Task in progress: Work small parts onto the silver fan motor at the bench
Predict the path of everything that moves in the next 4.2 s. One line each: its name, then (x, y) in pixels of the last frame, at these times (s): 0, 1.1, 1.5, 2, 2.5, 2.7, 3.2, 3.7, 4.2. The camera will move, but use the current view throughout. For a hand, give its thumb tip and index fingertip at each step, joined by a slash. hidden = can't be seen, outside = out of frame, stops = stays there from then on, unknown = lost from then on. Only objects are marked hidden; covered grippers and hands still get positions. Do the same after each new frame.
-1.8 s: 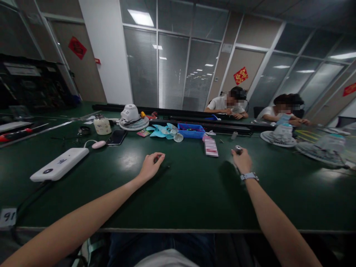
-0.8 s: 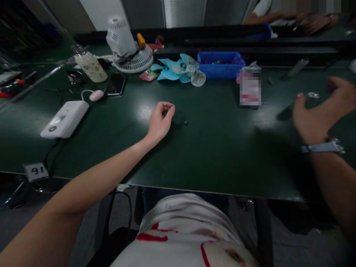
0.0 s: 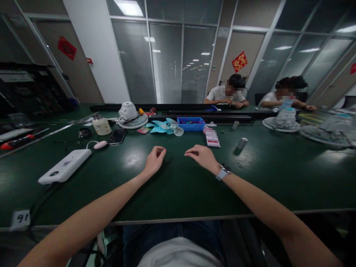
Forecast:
small silver cylindrical fan motor: (242, 144) (242, 144) (244, 142) (183, 157) (182, 157) (181, 156) (247, 140) (246, 145) (246, 145)
tiny dark metal motor part: hidden hidden (245, 140) (213, 144) (174, 148) (176, 162) (173, 162) (173, 162) hidden
left hand: (165, 150)/(164, 151) (166, 151)/(165, 152) (165, 151)/(164, 150) (179, 157)/(178, 150) (172, 150)/(172, 149) (173, 161)/(171, 160) (165, 149)/(162, 148) stops
right hand: (187, 155)/(187, 154) (244, 138)/(244, 139) (238, 141)/(243, 140) (179, 162)/(178, 155) (178, 163)/(178, 156) (177, 163)/(177, 156) (239, 139)/(243, 140) (221, 139)/(226, 129) (180, 166)/(170, 165)

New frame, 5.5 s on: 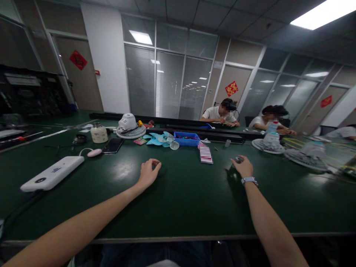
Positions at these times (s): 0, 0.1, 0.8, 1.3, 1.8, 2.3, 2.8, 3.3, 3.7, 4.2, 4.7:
small silver cylindrical fan motor: (238, 160) (238, 161) (175, 172) (175, 172) (175, 171) (237, 160) (235, 163) (235, 163) (235, 163) (237, 160) (186, 163)
left hand: (160, 163)/(159, 163) (160, 163)/(159, 163) (174, 172)/(176, 167) (176, 167)/(176, 167) (167, 174)/(167, 173) (162, 165)/(163, 163) (160, 163)/(160, 162) (161, 163)/(160, 162) (161, 164)/(161, 164) (162, 165)/(162, 165) (167, 167)/(166, 165)
right hand: (232, 159)/(238, 157) (232, 160)/(238, 159) (171, 178)/(171, 167) (170, 178)/(172, 170) (173, 177)/(174, 168) (232, 159)/(237, 159) (175, 174)/(172, 165) (198, 160)/(196, 157) (239, 157)/(239, 157) (232, 160)/(238, 157) (185, 166)/(187, 155)

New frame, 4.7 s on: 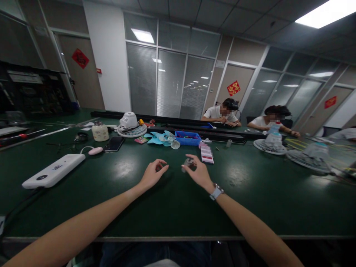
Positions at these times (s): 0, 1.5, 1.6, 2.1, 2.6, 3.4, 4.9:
small silver cylindrical fan motor: (188, 162) (232, 160) (232, 159) (232, 161) (232, 161) (232, 161) (227, 154)
left hand: (168, 166)/(167, 164) (168, 174)/(167, 172) (169, 172)/(168, 170) (161, 160)/(164, 162) (162, 161)/(165, 164) (163, 162)/(166, 166) (165, 163)/(167, 167)
right hand: (186, 166)/(188, 155) (228, 161)/(233, 156) (229, 161)/(235, 156) (166, 186)/(160, 177) (179, 176)/(170, 175) (234, 156)/(230, 153) (219, 155)/(224, 151)

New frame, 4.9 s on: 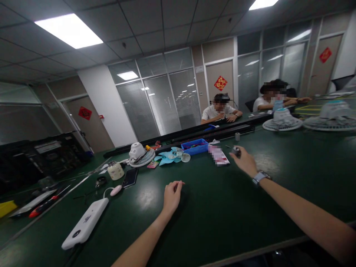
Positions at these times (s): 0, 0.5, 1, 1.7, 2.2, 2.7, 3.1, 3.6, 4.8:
small silver cylindrical fan motor: (236, 151) (192, 185) (191, 186) (192, 185) (242, 150) (252, 154) stops
left hand: (181, 181)/(184, 184) (190, 185)/(190, 180) (183, 180)/(184, 181) (189, 194)/(188, 189) (190, 193)/(188, 191) (187, 193)/(188, 189) (178, 179)/(179, 178) (178, 179)/(178, 181) (179, 180)/(179, 182)
right hand: (230, 154)/(234, 148) (191, 193)/(188, 183) (191, 193)/(190, 184) (191, 194)/(190, 184) (235, 151)/(240, 148) (247, 154)/(257, 150) (195, 188)/(190, 176) (200, 180)/(192, 181) (253, 147)/(252, 147)

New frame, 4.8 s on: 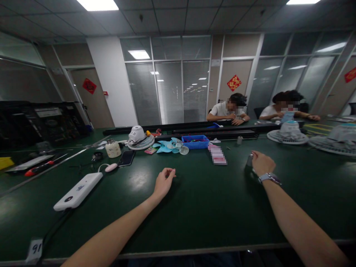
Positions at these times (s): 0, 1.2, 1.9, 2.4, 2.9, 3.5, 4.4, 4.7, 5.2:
small silver cylindrical fan motor: (250, 160) (253, 159) (186, 180) (186, 181) (186, 181) (188, 180) (244, 157) stops
tiny dark metal motor part: hidden hidden hidden hidden (185, 172) (183, 183) hidden hidden hidden
left hand: (174, 170)/(174, 171) (175, 171)/(175, 173) (185, 178)/(185, 171) (188, 176)/(188, 175) (183, 173)/(184, 173) (181, 182)/(180, 181) (174, 173)/(177, 173) (170, 172)/(175, 171) (171, 174)/(176, 175)
right hand: (254, 153)/(252, 152) (248, 159)/(252, 158) (184, 187)/(183, 176) (184, 189)/(184, 179) (184, 190)/(184, 178) (187, 185)/(186, 174) (238, 154)/(247, 149) (195, 175)/(191, 168) (186, 185)/(178, 185)

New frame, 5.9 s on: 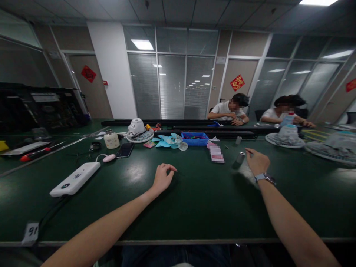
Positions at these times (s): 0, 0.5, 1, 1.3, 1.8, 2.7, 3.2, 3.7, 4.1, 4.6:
small silver cylindrical fan motor: (240, 157) (240, 157) (240, 157) (240, 157) (240, 157) (240, 157) (243, 156) (239, 154) (191, 171) (188, 176)
tiny dark metal motor part: hidden hidden hidden hidden hidden hidden hidden (238, 151) (190, 169) hidden
left hand: (172, 171)/(176, 172) (172, 172)/(176, 172) (172, 172)/(176, 173) (173, 172)/(177, 173) (172, 173)/(177, 173) (173, 174)/(177, 174) (173, 174)/(177, 174) (173, 174)/(177, 174) (181, 169)/(182, 166) (187, 172)/(188, 170)
right hand: (248, 152)/(247, 149) (244, 153)/(243, 151) (242, 151)/(242, 150) (242, 152)/(241, 152) (241, 152)/(241, 152) (243, 152)/(242, 151) (239, 156)/(244, 153) (232, 154)/(237, 151) (189, 178)/(189, 168) (185, 183)/(185, 173)

